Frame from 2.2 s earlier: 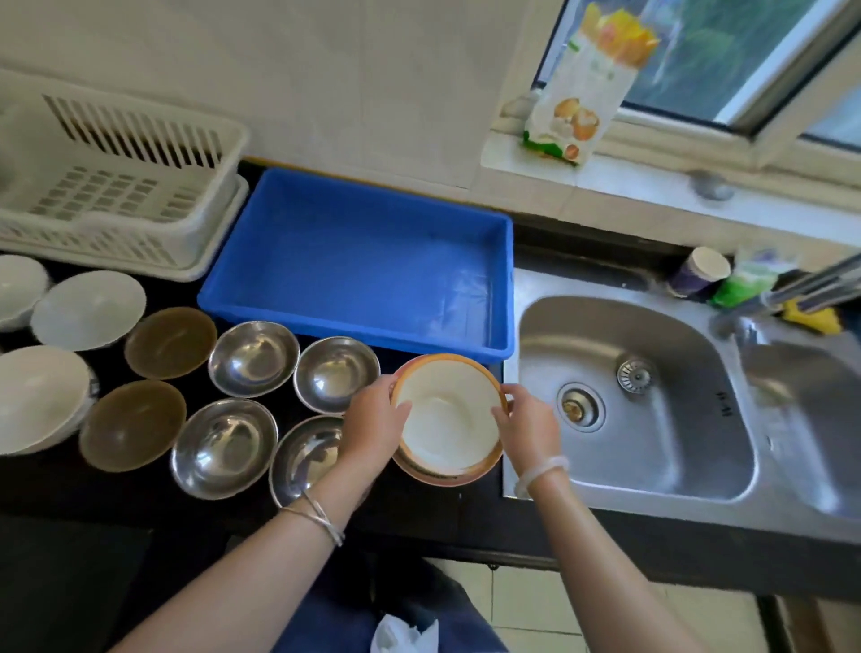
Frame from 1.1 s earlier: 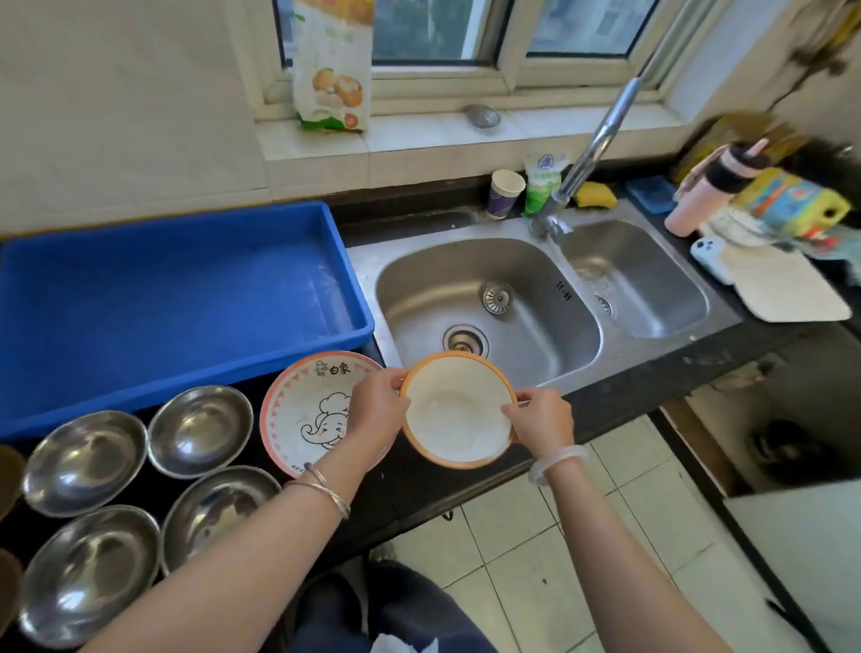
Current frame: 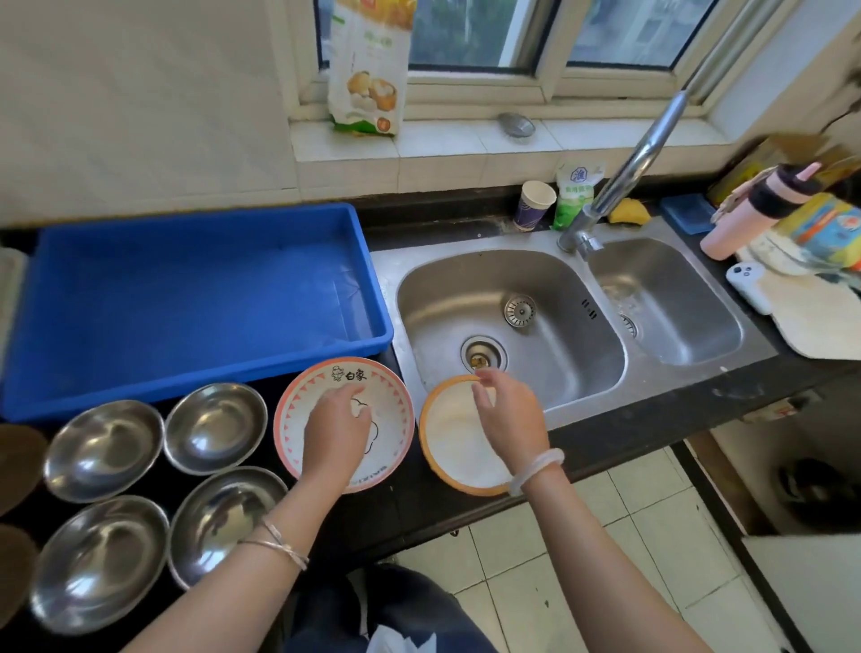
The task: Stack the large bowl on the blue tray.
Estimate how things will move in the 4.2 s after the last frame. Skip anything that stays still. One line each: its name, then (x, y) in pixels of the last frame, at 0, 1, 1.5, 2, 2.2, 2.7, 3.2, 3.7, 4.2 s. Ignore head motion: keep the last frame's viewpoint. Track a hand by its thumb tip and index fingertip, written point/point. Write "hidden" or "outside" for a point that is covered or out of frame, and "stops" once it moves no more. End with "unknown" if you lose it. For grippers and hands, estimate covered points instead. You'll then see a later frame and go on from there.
large elephant-print bowl: (344, 424) (317, 380) (163, 306) (144, 315) (142, 317) (124, 299) (101, 276) (101, 269) (98, 288)
left hand: (365, 403)/(361, 379) (238, 370)/(238, 368) (96, 338)/(97, 330) (83, 341)/(91, 329) (88, 347)/(93, 334) (96, 345)/(99, 341) (85, 322)/(94, 322) (85, 315)/(89, 314) (195, 327)/(193, 322)
right hand: (476, 380)/(476, 368) (370, 337)/(365, 341) (246, 286)/(240, 288) (222, 306)/(221, 308) (219, 311)/(217, 310) (193, 310)/(199, 309) (179, 288)/(183, 288) (178, 277)/(184, 284) (254, 299)/(243, 306)

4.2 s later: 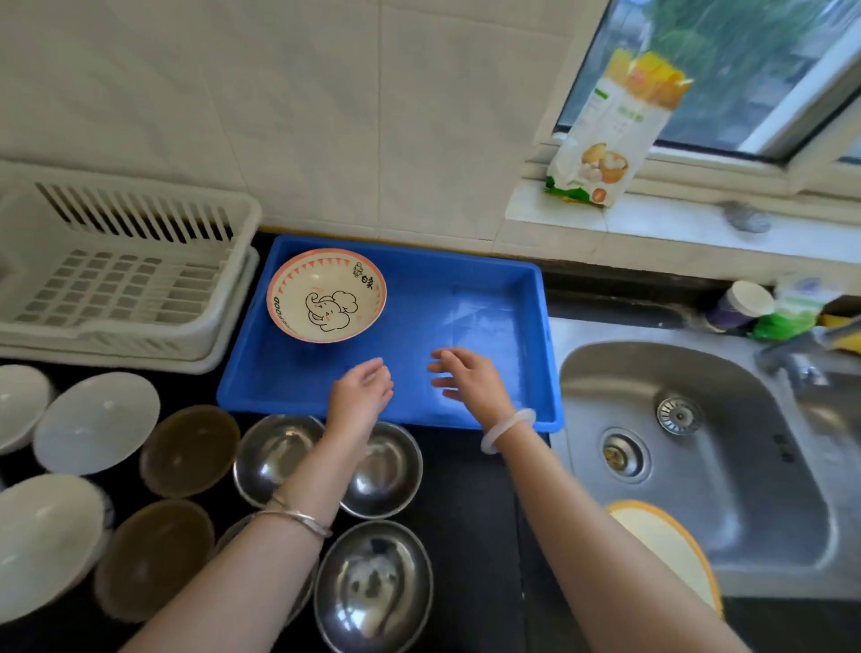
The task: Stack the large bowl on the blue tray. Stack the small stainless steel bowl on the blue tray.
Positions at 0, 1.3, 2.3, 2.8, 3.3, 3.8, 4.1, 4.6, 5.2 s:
orange-rimmed cream bowl: (669, 552) (602, 493) (324, 275) (321, 285) stops
small stainless steel bowl: (382, 470) (382, 470) (382, 470) (382, 470) (382, 470) (382, 470) (382, 470) (386, 469) (415, 461)
stainless steel bowl: (374, 587) (374, 587) (374, 587) (374, 587) (374, 587) (374, 587) (374, 587) (374, 587) (400, 558)
left hand: (388, 370)/(381, 360) (537, 446)/(535, 433) (278, 287)/(278, 274) (276, 300)/(277, 283) (277, 303)/(278, 286) (315, 426)/(316, 418) (340, 524)/(338, 508) (343, 534)/(353, 524) (371, 520)/(369, 507)
right hand: (443, 354)/(429, 358) (652, 486)/(643, 474) (376, 270)/(371, 274) (374, 279)/(362, 279) (372, 272)/(362, 277) (394, 358)/(387, 373) (425, 457)/(422, 469) (427, 466)/(416, 472) (460, 465)/(456, 478)

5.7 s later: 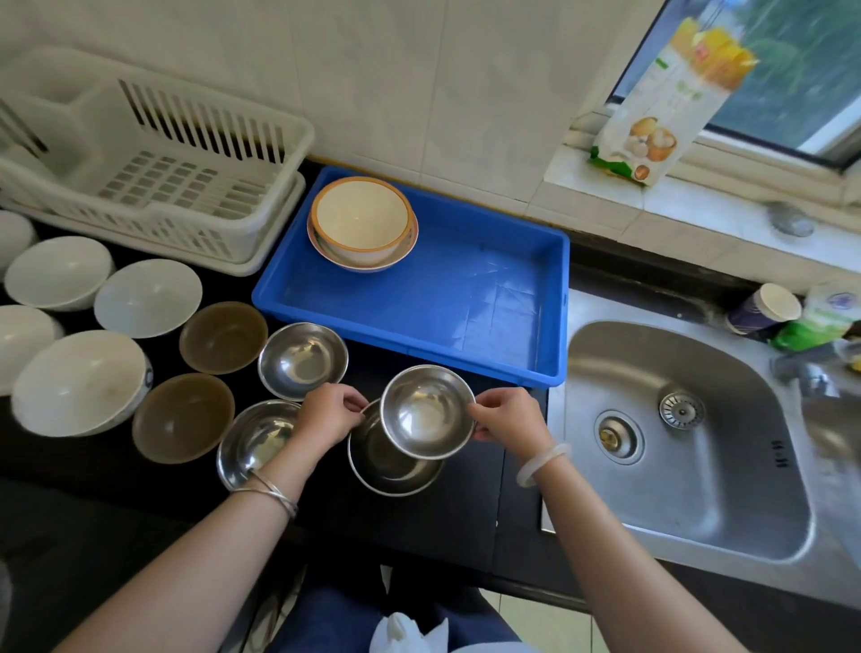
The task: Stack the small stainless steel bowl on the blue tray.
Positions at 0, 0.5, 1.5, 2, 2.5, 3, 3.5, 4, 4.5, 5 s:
small stainless steel bowl: (428, 412) (404, 439) (417, 366) (457, 277) (456, 261) (456, 240) stops
stainless steel bowl: (393, 458) (377, 459) (422, 380) (454, 319) (452, 305) (452, 280) (451, 269) stops
stainless steel bowl: (256, 443) (256, 443) (256, 443) (256, 443) (256, 443) (256, 443) (256, 443) (256, 443) (279, 448) (280, 449)
left hand: (365, 417)/(369, 408) (359, 419)/(363, 405) (381, 337)/(377, 339) (421, 283)/(422, 276) (423, 270)/(425, 268) (434, 263)/(430, 259) (431, 254)/(428, 250) (399, 295)/(400, 290) (256, 440)/(246, 418) (232, 478)/(230, 470)
right hand: (469, 408)/(464, 415) (445, 423)/(444, 431) (456, 349)/(454, 367) (487, 281)/(486, 299) (487, 276)/(481, 282) (485, 266)/(481, 264) (483, 258)/(476, 258) (449, 287)/(436, 287) (331, 375)/(336, 374) (353, 379)/(341, 384)

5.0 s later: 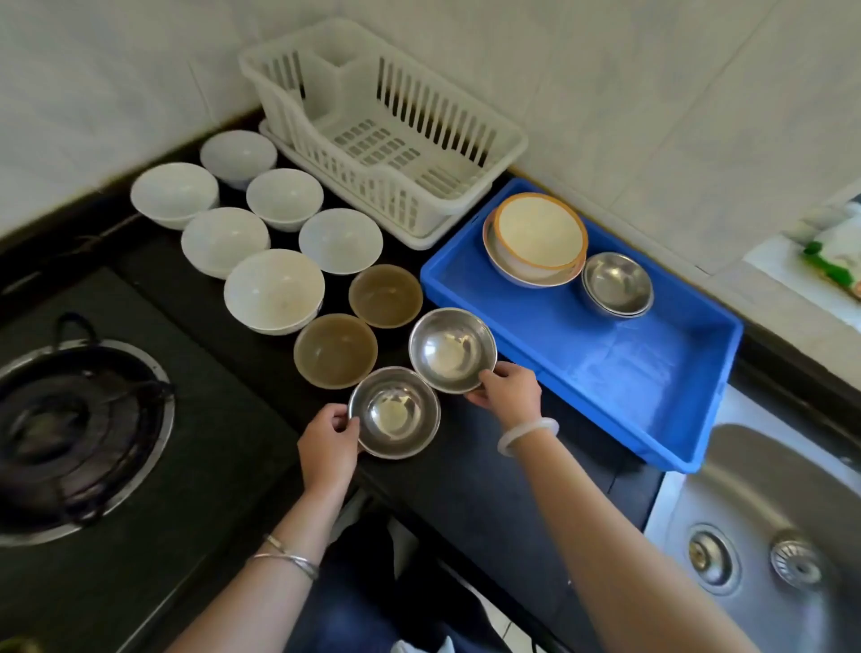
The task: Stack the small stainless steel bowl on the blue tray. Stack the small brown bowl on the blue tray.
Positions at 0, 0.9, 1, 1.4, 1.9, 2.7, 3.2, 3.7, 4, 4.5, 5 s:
small stainless steel bowl: (452, 350) (450, 401) (450, 402) (469, 384) (615, 305) (628, 278) stops
stainless steel bowl: (394, 412) (446, 417) (447, 417) (465, 397) (616, 317) (627, 301) (619, 302) stops
left hand: (353, 419)/(353, 411) (406, 391)/(413, 388) (409, 387)/(416, 381) (434, 363)/(438, 355) (577, 286)/(582, 282) (608, 280)/(595, 281) (599, 289)/(598, 288) (586, 292)/(578, 281) (512, 309)/(511, 298) (333, 364)/(329, 335) (312, 373)/(293, 351)
right hand: (485, 378)/(472, 378) (491, 410)/(493, 407) (488, 409)/(493, 401) (498, 401)/(496, 389) (646, 328)/(643, 321) (665, 295)/(653, 306) (666, 294)/(647, 299) (664, 299)/(655, 294) (554, 312)/(541, 313) (415, 309)/(419, 314) (422, 318)/(412, 323)

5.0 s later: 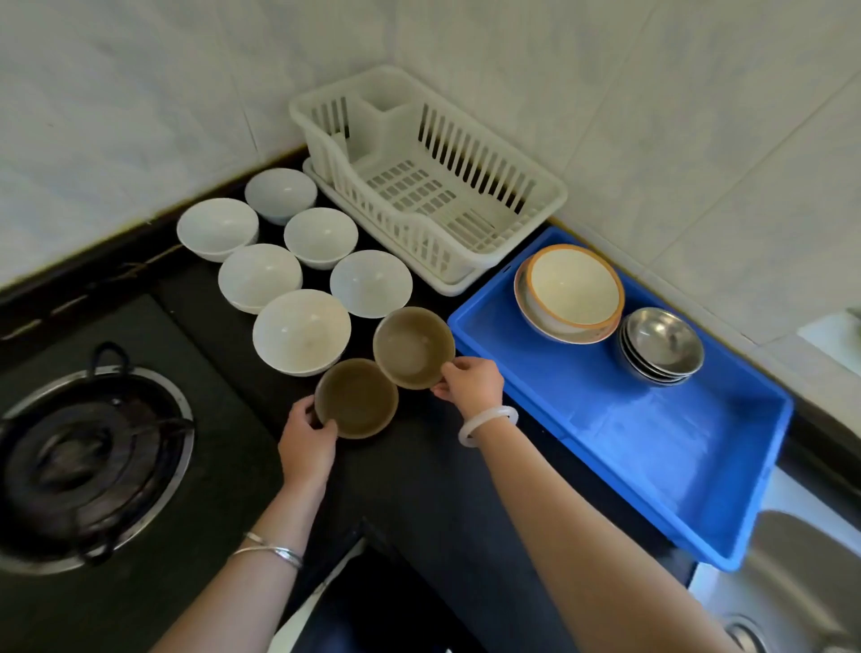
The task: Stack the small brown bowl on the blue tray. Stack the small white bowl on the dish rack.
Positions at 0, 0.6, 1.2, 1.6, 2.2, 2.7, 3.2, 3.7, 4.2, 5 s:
small brown bowl: (414, 347) (364, 397) (389, 389) (569, 369) (715, 431) (716, 410) (724, 397) stops
small brown bowl: (357, 399) (362, 420) (387, 409) (560, 388) (696, 445) (698, 425) (707, 413) stops
left hand: (330, 419)/(314, 394) (327, 404)/(328, 395) (353, 390)/(352, 378) (532, 362)/(537, 355) (682, 427)/(676, 417) (686, 411)/(682, 400) (696, 406)/(692, 394) (669, 412)/(664, 399) (455, 350)/(454, 334) (276, 361)/(254, 344)
right hand: (446, 371)/(436, 376) (395, 392)/(397, 396) (421, 397)/(418, 384) (596, 399)/(593, 386) (701, 465)/(705, 455) (720, 447)/(713, 437) (731, 429)/(725, 421) (720, 437)/(709, 430) (500, 356)/(486, 361) (398, 313)/(389, 309)

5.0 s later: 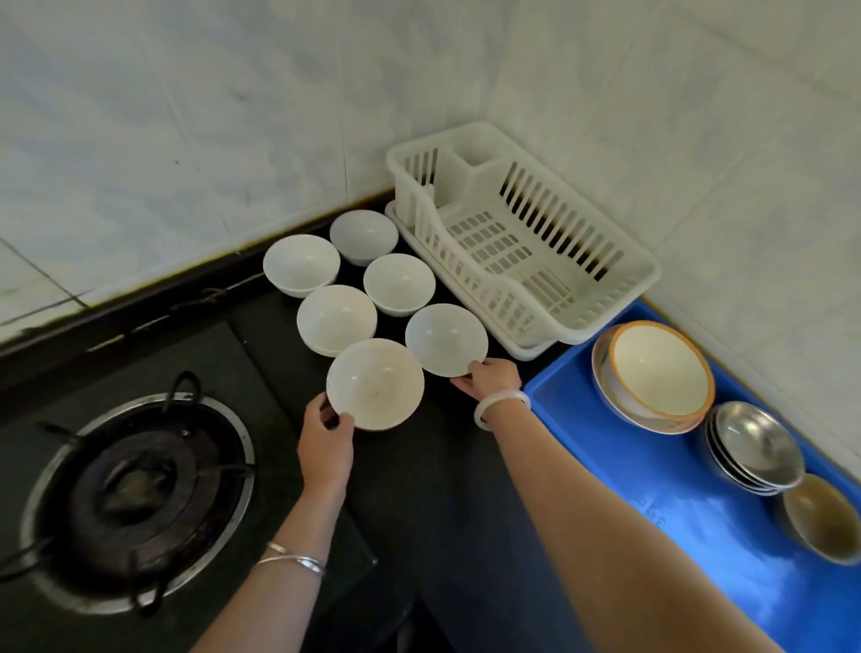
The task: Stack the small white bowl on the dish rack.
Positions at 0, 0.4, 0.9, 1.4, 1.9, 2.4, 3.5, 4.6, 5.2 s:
small white bowl: (447, 339) (426, 341) (385, 384) (380, 384) (391, 362) (500, 196) stops
white bowl with patterned side: (375, 384) (371, 388) (348, 372) (373, 407) (388, 388) (494, 233) (498, 234) (492, 229) (492, 229)
left hand: (346, 412)/(325, 390) (343, 407)/(326, 389) (336, 392)/(326, 380) (337, 396)/(323, 375) (353, 371)/(340, 344) (465, 192)/(458, 184) (474, 213)/(472, 209) (380, 273)/(374, 259) (320, 341)/(293, 320)
right hand: (470, 374)/(461, 369) (462, 361)/(455, 358) (421, 386)/(418, 386) (415, 388)/(424, 373) (425, 371)/(422, 356) (530, 217)/(524, 213) (529, 215)/(521, 218) (446, 260)/(433, 275) (421, 307)/(414, 309)

